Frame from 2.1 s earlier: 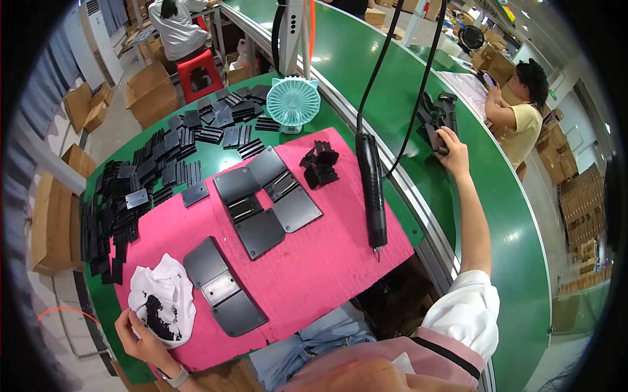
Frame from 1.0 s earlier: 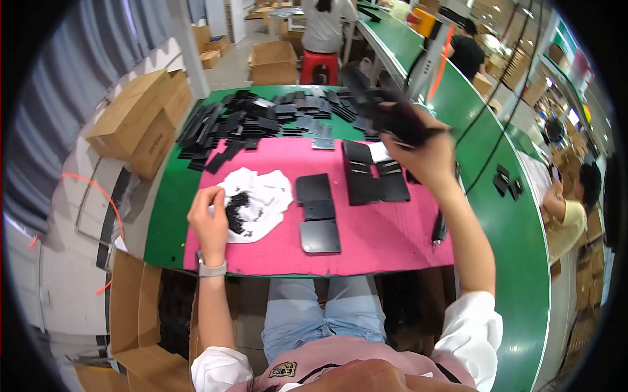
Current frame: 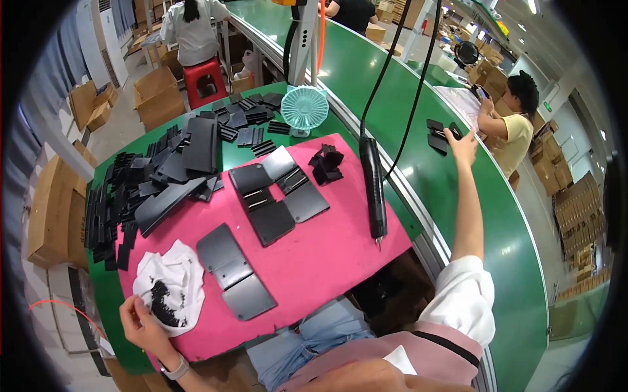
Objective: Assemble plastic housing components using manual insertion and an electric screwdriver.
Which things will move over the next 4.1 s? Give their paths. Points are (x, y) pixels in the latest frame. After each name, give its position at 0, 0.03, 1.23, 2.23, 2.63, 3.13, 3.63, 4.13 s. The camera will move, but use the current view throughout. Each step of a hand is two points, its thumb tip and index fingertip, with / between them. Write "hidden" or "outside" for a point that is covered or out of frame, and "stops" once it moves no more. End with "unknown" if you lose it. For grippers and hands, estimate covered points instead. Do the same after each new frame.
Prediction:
black electric screwdriver: (374, 188) (374, 188) (374, 188) (374, 188) (374, 188) (359, 192) (243, 223) (250, 215)
stack of black plates with metal pins: (442, 135) (442, 135) (429, 151) (211, 190) (210, 196) stops
left hand: (136, 300)/(137, 299) (133, 302)/(134, 301) (121, 303)/(122, 302) (146, 283)/(144, 281) (146, 284)/(144, 279) (225, 249)/(225, 241) (227, 269)/(216, 263) (223, 265)/(211, 262)
right hand: (442, 128)/(467, 124) (444, 127)/(471, 125) (425, 156)/(431, 127) (193, 197)/(202, 144) (354, 170)/(371, 152) (353, 203)/(341, 175) (292, 229)/(221, 187) (288, 214)/(236, 181)

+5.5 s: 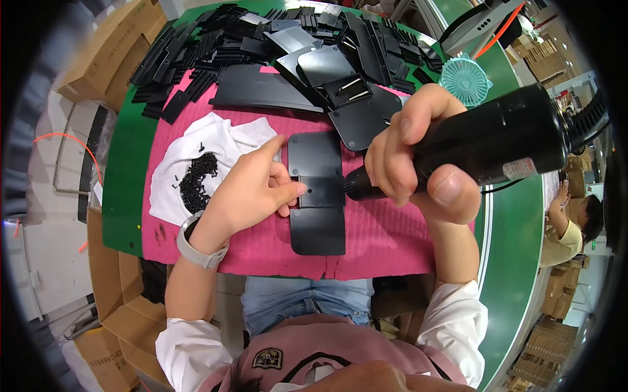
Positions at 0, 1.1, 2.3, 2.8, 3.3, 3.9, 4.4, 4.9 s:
black electric screwdriver: (461, 149) (473, 162) (405, 180) (373, 162) (386, 194) (476, 289) (504, 239) (480, 189)
black plastic housing plate: (318, 193) (319, 192) (322, 193) (321, 196) (322, 193) (114, 275) hidden hidden
left hand: (301, 189)/(291, 149) (297, 163)/(291, 130) (314, 165)/(296, 153) (310, 180)/(299, 172) (314, 176)/(297, 171) (107, 288)/(117, 289) (116, 281)/(117, 274) (322, 97)/(336, 63)
right hand: (433, 179)/(408, 125) (562, 181)/(512, 114) (448, 202)/(400, 128) (319, 209)/(328, 141) (351, 232)/(348, 154) (484, 313)/(486, 212) (530, 245)/(509, 159) (473, 177)/(497, 163)

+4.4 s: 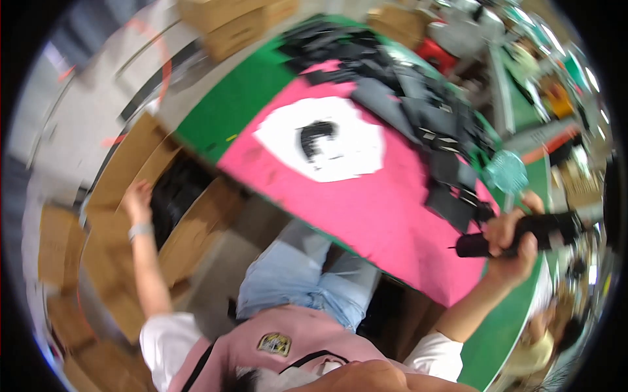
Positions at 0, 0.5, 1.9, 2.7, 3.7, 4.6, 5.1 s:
black electric screwdriver: (518, 236) (490, 257) stops
black plastic housing plate: hidden hidden (409, 163) (427, 164) (431, 159) (430, 190) (424, 153)
small black plastic bracket: hidden hidden (482, 197) (468, 200) (431, 175) hidden hidden
left hand: (136, 180)/(140, 177) (435, 134)/(451, 120) (419, 104)/(442, 137) (419, 109)/(442, 117) (433, 127)/(434, 126) (437, 166)/(444, 172) (420, 137)/(434, 131)
right hand: (532, 241)/(526, 203) (489, 246)/(509, 244) (472, 229)/(515, 194) (470, 213)/(481, 183) (418, 173)/(445, 162) (452, 188)/(469, 161) (438, 171)/(446, 176)

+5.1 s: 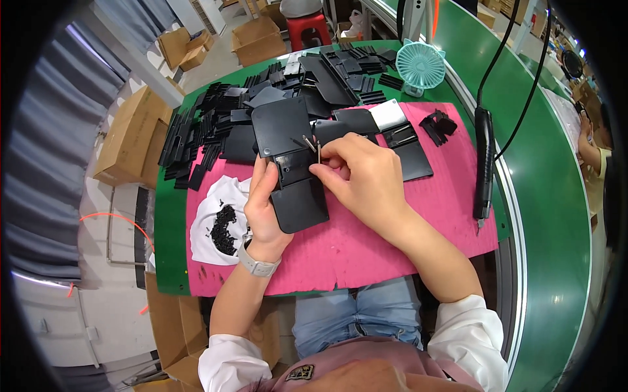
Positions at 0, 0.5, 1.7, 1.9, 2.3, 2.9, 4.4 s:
black plastic housing plate: (291, 167) (298, 172) (312, 183) (305, 181) (303, 181) (307, 184) (319, 183)
left hand: (268, 162)/(284, 136) (271, 159)/(303, 144) (296, 171)/(317, 154) (276, 166)/(310, 155) (269, 168)/(308, 152) (275, 171)/(310, 165) (304, 167)/(325, 160)
right hand: (317, 168)/(330, 162) (324, 175)/(328, 171) (331, 198)/(339, 195) (328, 186)/(332, 179) (323, 178)/(331, 169) (333, 182)/(329, 174) (332, 171)/(345, 166)

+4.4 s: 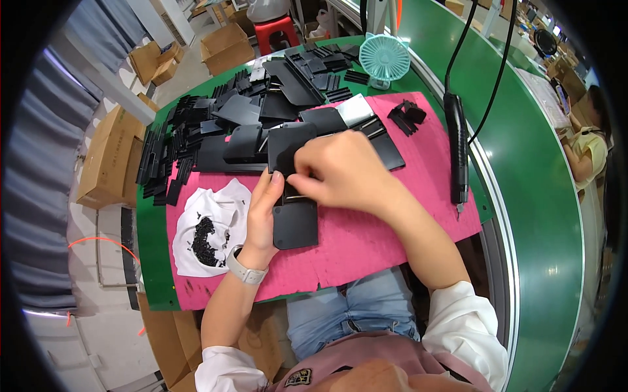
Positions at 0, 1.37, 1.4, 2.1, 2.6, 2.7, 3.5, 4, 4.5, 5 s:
black electric screwdriver: (457, 149) (457, 149) (457, 149) (457, 149) (457, 149) (457, 149) (456, 148) (455, 148) (404, 163) (409, 167)
black plastic housing plate: (293, 186) (300, 192) (301, 192) (305, 198) (307, 205) (308, 212) (305, 229) stops
small black plastic cover: hidden (313, 203) (312, 203) (309, 196) (310, 203) (310, 210) (310, 225) stops
left hand: (275, 172)/(296, 163) (282, 172)/(290, 171) (285, 172)/(292, 172) (286, 174)/(297, 171) (297, 178)/(306, 175) (297, 183)/(304, 186) (204, 222)/(200, 219) (203, 219)/(203, 218) (304, 194)/(308, 187) (302, 207)/(303, 204)
right hand: (303, 173)/(316, 166) (331, 218)/(326, 193) (329, 220)/(325, 193) (338, 204)/(324, 191) (331, 217)/(322, 197) (332, 223)/(325, 205) (451, 151)/(462, 133) (445, 149)/(458, 132) (482, 182)/(351, 45) (497, 160)/(439, 112)

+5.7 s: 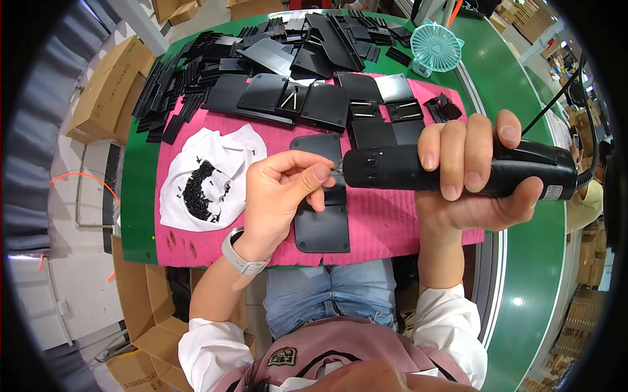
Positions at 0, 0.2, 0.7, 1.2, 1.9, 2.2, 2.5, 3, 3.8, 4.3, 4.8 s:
black electric screwdriver: (458, 169) (459, 175) (459, 147) (444, 133) (425, 150) (458, 175) (456, 191) (449, 205) (456, 206) (459, 203) (453, 194)
black plastic housing plate: (322, 196) (322, 196) (322, 196) (322, 193) (318, 194) (305, 187) stops
left hand: (324, 167)/(330, 165) (324, 167)/(331, 171) (321, 162)/(287, 140) (322, 185)/(296, 160) (323, 183)/(295, 167) (325, 179)/(298, 153) (392, 231)/(374, 202) (373, 232)/(368, 220) (384, 230)/(375, 219) (220, 173)/(214, 169) (197, 165)/(193, 167)
right hand: (545, 206)/(516, 137) (546, 214)/(521, 141) (485, 156)/(429, 107) (382, 155)/(378, 122) (350, 178)/(358, 141) (538, 197)/(501, 147) (532, 226)/(498, 188) (518, 244)/(488, 213) (508, 254)/(483, 221) (525, 246)/(501, 206) (500, 233)/(469, 182)

